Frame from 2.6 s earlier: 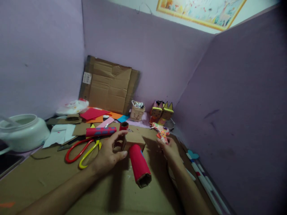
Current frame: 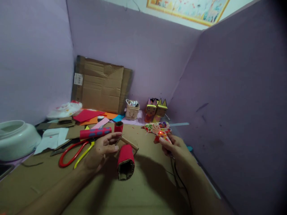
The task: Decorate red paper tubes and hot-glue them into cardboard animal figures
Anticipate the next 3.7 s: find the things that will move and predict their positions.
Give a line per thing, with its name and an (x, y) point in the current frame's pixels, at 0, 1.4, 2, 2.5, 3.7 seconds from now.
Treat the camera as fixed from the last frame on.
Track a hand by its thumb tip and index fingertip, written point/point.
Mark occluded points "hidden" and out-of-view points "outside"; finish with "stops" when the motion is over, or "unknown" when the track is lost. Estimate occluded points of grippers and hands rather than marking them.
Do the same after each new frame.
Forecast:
cardboard cat figure with red tube body and blue heart: (126, 155) (131, 151) (132, 152) (133, 145) (136, 152)
floral-patterned hot glue gun: (158, 130) (147, 137) stops
left hand: (119, 147)/(121, 134) (125, 155)/(124, 136) (126, 156)/(126, 138) (125, 150)/(119, 132) (129, 160)/(129, 142)
right hand: (158, 138)/(156, 141) (140, 159)/(135, 150) (140, 162)/(136, 152) (152, 153)/(153, 130) (140, 159)/(140, 161)

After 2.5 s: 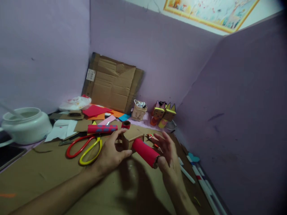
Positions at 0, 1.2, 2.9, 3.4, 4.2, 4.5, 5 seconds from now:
cardboard cat figure with red tube body and blue heart: (139, 146) (143, 154) hidden (148, 139) (129, 144) (129, 145) (135, 145)
left hand: (130, 151)/(126, 131) (134, 161)/(136, 143) (137, 153)/(132, 133) (133, 142)/(137, 136) (117, 128)/(127, 127) (118, 128)/(128, 129) (131, 141)/(137, 131)
right hand: (162, 158)/(162, 133) (147, 162)/(147, 164) unknown

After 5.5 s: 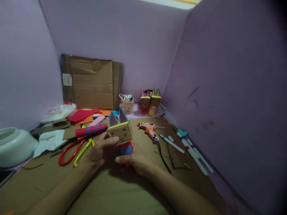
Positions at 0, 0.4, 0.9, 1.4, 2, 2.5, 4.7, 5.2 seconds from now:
cardboard cat figure with red tube body and blue heart: (122, 137) (124, 136) (124, 137) (128, 136) (125, 141) (125, 137) (123, 139) (123, 139)
left hand: (119, 139)/(124, 128) (123, 144)/(130, 133) (123, 145)/(130, 131) (122, 131)/(129, 118) (127, 135)/(128, 126) (129, 137)/(131, 129) (128, 141)/(128, 131) (126, 140)/(127, 131)
right hand: (115, 160)/(117, 151) (118, 161)/(120, 152) (118, 159)/(122, 151) (120, 159)/(124, 150) (116, 163)/(121, 152) stops

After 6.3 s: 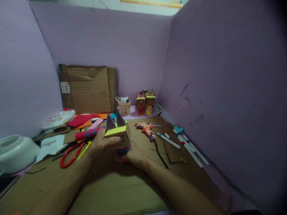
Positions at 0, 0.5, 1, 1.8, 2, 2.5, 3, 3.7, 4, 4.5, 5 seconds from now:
cardboard cat figure with red tube body and blue heart: (119, 137) (118, 137) (127, 129) (130, 134) (131, 134) (128, 135) (128, 132) (138, 128) (142, 126) (146, 132) (150, 134)
left hand: (121, 139)/(121, 130) (120, 138)/(121, 130) (130, 147)/(130, 139) (133, 149)/(134, 140) (134, 151)/(134, 142) (134, 151)/(130, 150) (133, 146)/(128, 144) (115, 132)/(115, 132) (97, 129)/(96, 126) (87, 133)/(90, 125) (88, 134)/(90, 127)
right hand: (112, 160)/(118, 152) (111, 159)/(119, 153) (117, 159)/(116, 146) (138, 130)/(136, 117) (134, 132)/(132, 119) (134, 134)/(131, 121) (135, 134)/(136, 119) unknown

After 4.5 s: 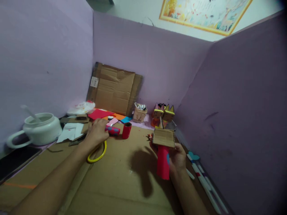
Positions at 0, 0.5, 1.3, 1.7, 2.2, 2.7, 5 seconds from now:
cardboard cat figure with red tube body and blue heart: (164, 148) (169, 153) (155, 145) (142, 133) (148, 124) (142, 113) (146, 116)
floral-patterned hot glue gun: (151, 137) (151, 137) (151, 137) (151, 137) (151, 137) (151, 137) (159, 130)
red tube with blue polka dots: (109, 130) (107, 126) (117, 132) (116, 129) (112, 122) (114, 121) (131, 140)
left hand: (105, 130)/(108, 122) (105, 130)/(108, 124) (119, 138)/(121, 130) (116, 134)/(117, 125) (115, 127)/(114, 119) (115, 126)/(113, 119) (131, 147)/(131, 140)
right hand: (171, 142)/(162, 133) (173, 141)/(158, 133) (165, 141)/(163, 139) (147, 129)/(148, 129) (155, 122)/(162, 117) (147, 114)/(149, 107) (159, 146)/(159, 143)

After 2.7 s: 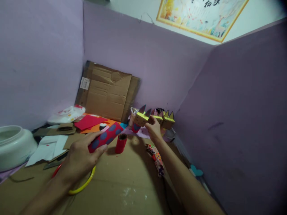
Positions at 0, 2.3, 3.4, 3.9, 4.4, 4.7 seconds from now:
floral-patterned hot glue gun: (155, 155) (162, 149) (180, 169) (196, 164) (175, 186) (166, 189)
red tube with blue polka dots: (104, 139) (134, 159) (151, 194) (129, 173) (126, 173) (129, 179)
left hand: (106, 143)/(105, 132) (126, 170)/(126, 158) (141, 193)/(145, 175) (126, 167)/(128, 157) (123, 162)/(126, 154) (125, 160)/(126, 154)
right hand: (145, 123)/(148, 115) (160, 165)/(160, 159) (144, 184)/(146, 171) (175, 169)/(165, 159) (160, 194)/(154, 184) (159, 194)/(148, 190)

